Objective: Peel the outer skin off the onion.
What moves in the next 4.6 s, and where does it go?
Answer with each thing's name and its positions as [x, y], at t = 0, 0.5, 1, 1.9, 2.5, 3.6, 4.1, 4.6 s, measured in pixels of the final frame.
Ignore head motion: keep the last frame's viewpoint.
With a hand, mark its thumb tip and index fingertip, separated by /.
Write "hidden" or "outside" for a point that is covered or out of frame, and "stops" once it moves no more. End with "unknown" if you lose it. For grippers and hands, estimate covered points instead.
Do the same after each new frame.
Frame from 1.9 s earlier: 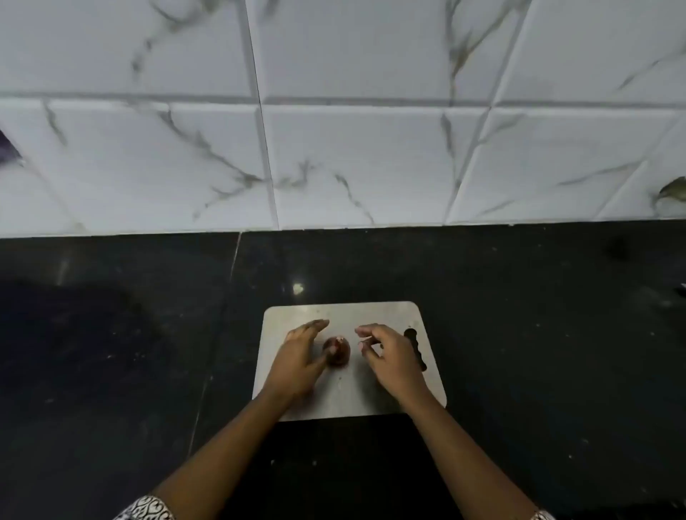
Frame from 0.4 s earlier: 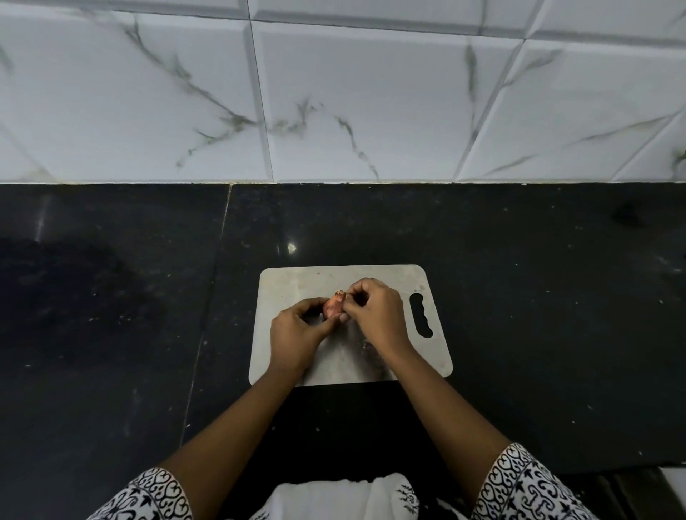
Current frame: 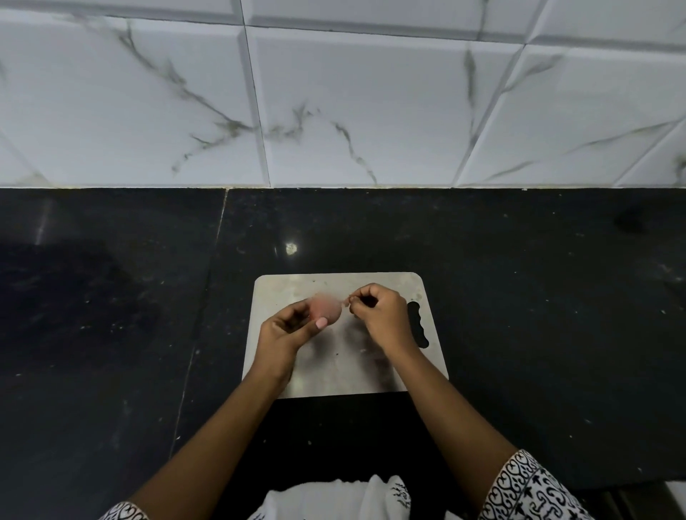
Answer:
small red onion: [325, 309] [315, 300] [325, 301] [319, 301] [313, 300] [322, 311] [322, 311] [319, 302]
left hand: [325, 324]/[320, 300] [314, 311]/[312, 290] [323, 311]/[322, 288] [312, 306]/[321, 289] [299, 301]/[317, 293] [316, 311]/[326, 296] [314, 312]/[325, 295] [310, 300]/[321, 289]
right hand: [352, 300]/[348, 300] [364, 303]/[353, 297] [335, 290]/[331, 279] [337, 291]/[337, 291] [356, 279]/[347, 281] [321, 304]/[318, 291] [322, 299]/[324, 293] [337, 288]/[335, 288]

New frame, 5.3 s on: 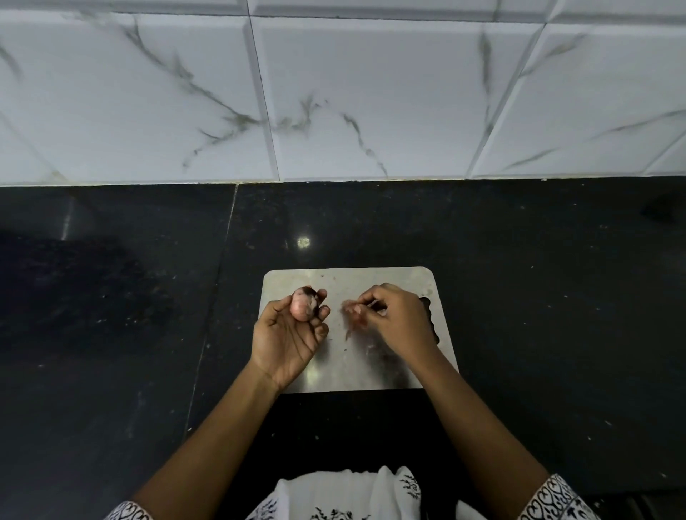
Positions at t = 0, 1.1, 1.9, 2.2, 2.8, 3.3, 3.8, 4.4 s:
small red onion: [304, 305] [334, 296] [334, 291] [324, 294] [331, 304] [328, 302] [325, 297] [324, 291]
left hand: [298, 296]/[317, 292] [342, 307]/[336, 280] [341, 310]/[331, 275] [329, 312]/[326, 277] [334, 309]/[333, 287] [338, 316]/[339, 286] [327, 309]/[324, 279] [333, 306]/[323, 282]
right hand: [353, 305]/[357, 303] [342, 280]/[339, 272] [370, 277]/[367, 276] [365, 302]/[361, 297] [332, 296]/[329, 285] [337, 293]/[339, 288] [369, 299]/[366, 290] [335, 289]/[336, 271]

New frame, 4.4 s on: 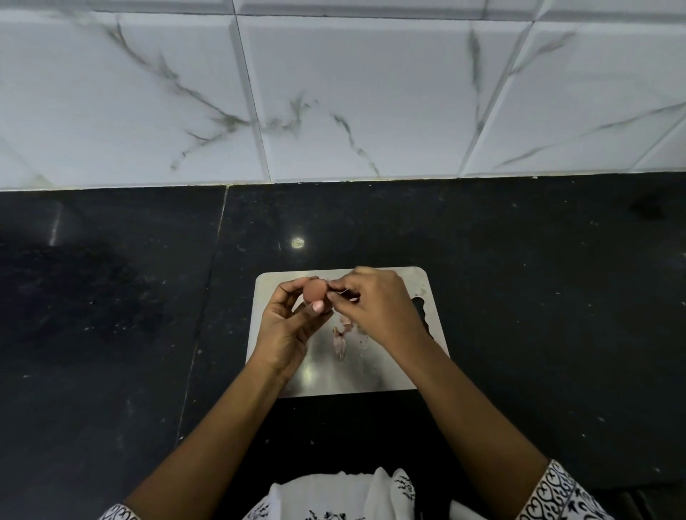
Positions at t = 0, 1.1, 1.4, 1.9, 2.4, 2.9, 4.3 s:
small red onion: [316, 294] [325, 304] [332, 315] [329, 301] [332, 299] [326, 304] [317, 305]
left hand: [325, 309]/[315, 284] [323, 307]/[331, 283] [333, 319]/[333, 277] [342, 320]/[329, 283] [341, 317]/[327, 285] [323, 309]/[325, 286] [312, 307]/[331, 291]
right hand: [328, 291]/[328, 273] [363, 291]/[353, 285] [334, 304]/[321, 291] [338, 294]/[334, 279] [351, 284]/[350, 282] [346, 292]/[348, 272] [356, 289]/[348, 282]

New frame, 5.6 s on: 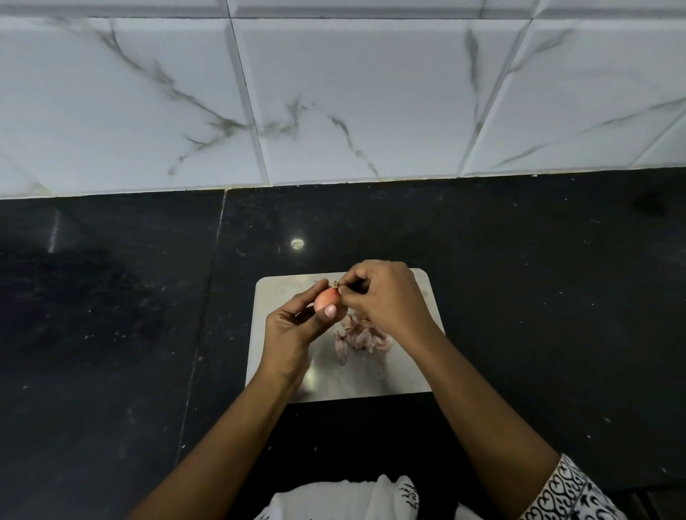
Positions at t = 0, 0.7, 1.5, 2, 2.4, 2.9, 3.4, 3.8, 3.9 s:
small red onion: [328, 302] [327, 304] [330, 321] [333, 331] [333, 306] [315, 298] [320, 306] [315, 298] [311, 293]
left hand: [335, 312]/[331, 284] [323, 308]/[334, 282] [327, 322]/[336, 281] [327, 322]/[337, 317] [337, 316]/[338, 292] [306, 309]/[318, 291] [322, 312]/[321, 290] [311, 310]/[316, 282] [305, 306]/[315, 281]
right hand: [339, 287]/[339, 280] [362, 283]/[360, 283] [324, 301]/[319, 295] [335, 309]/[330, 308] [342, 283]/[338, 284] [369, 291]/[365, 293] [331, 297]/[335, 292] [349, 294]/[350, 295] [359, 300]/[359, 297]

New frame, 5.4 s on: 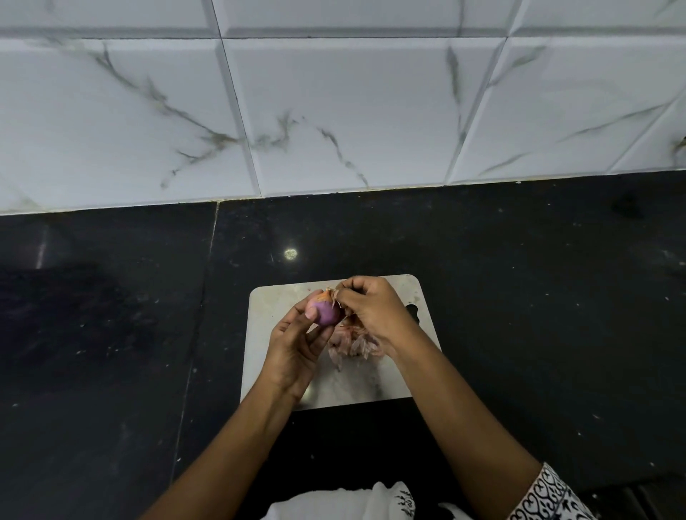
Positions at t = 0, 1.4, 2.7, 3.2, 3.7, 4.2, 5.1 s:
small red onion: [325, 309] [323, 310] [313, 306] [308, 312] [327, 319] [329, 320] [316, 307]
left hand: [320, 314]/[326, 294] [315, 309]/[326, 295] [300, 307]/[322, 304] [294, 309]/[325, 310] [316, 308]/[334, 312] [323, 304]/[338, 310] [307, 302]/[321, 303]
right hand: [333, 293]/[328, 298] [332, 292]/[329, 295] [350, 294]/[344, 303] [358, 313]/[342, 302] [329, 304]/[330, 299] [335, 306]/[331, 304] [327, 308]/[330, 293]

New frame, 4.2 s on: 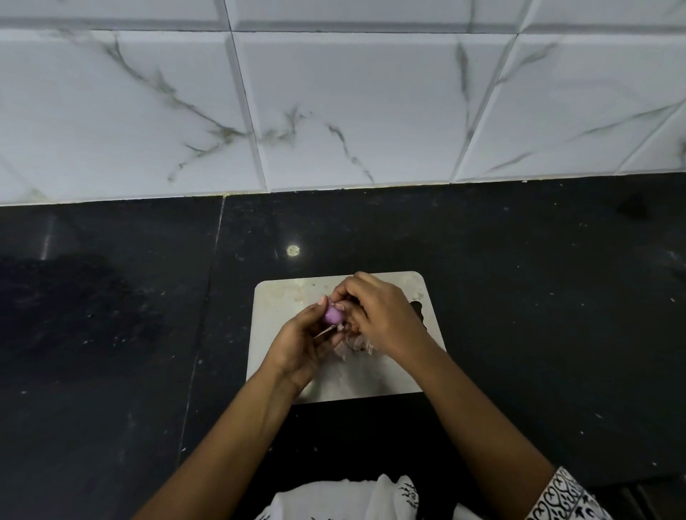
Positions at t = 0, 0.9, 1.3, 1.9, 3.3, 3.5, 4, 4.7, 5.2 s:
small red onion: [334, 314] [322, 301] [323, 302] [332, 305] [328, 313] [327, 313] [328, 311] [310, 301] [316, 297]
left hand: [329, 298]/[344, 304] [313, 296]/[327, 297] [313, 299]/[327, 294] [319, 302]/[337, 300] [316, 308]/[331, 293] [323, 311]/[332, 292] [328, 317]/[333, 292] [300, 299]/[316, 301] [310, 296]/[324, 293]
right hand: [341, 300]/[337, 298] [333, 302]/[336, 288] [338, 296]/[335, 295] [346, 293]/[350, 293] [328, 303]/[330, 293] [334, 298]/[334, 298] [362, 277]/[361, 279] [377, 308]/[370, 300] [328, 303]/[327, 296]

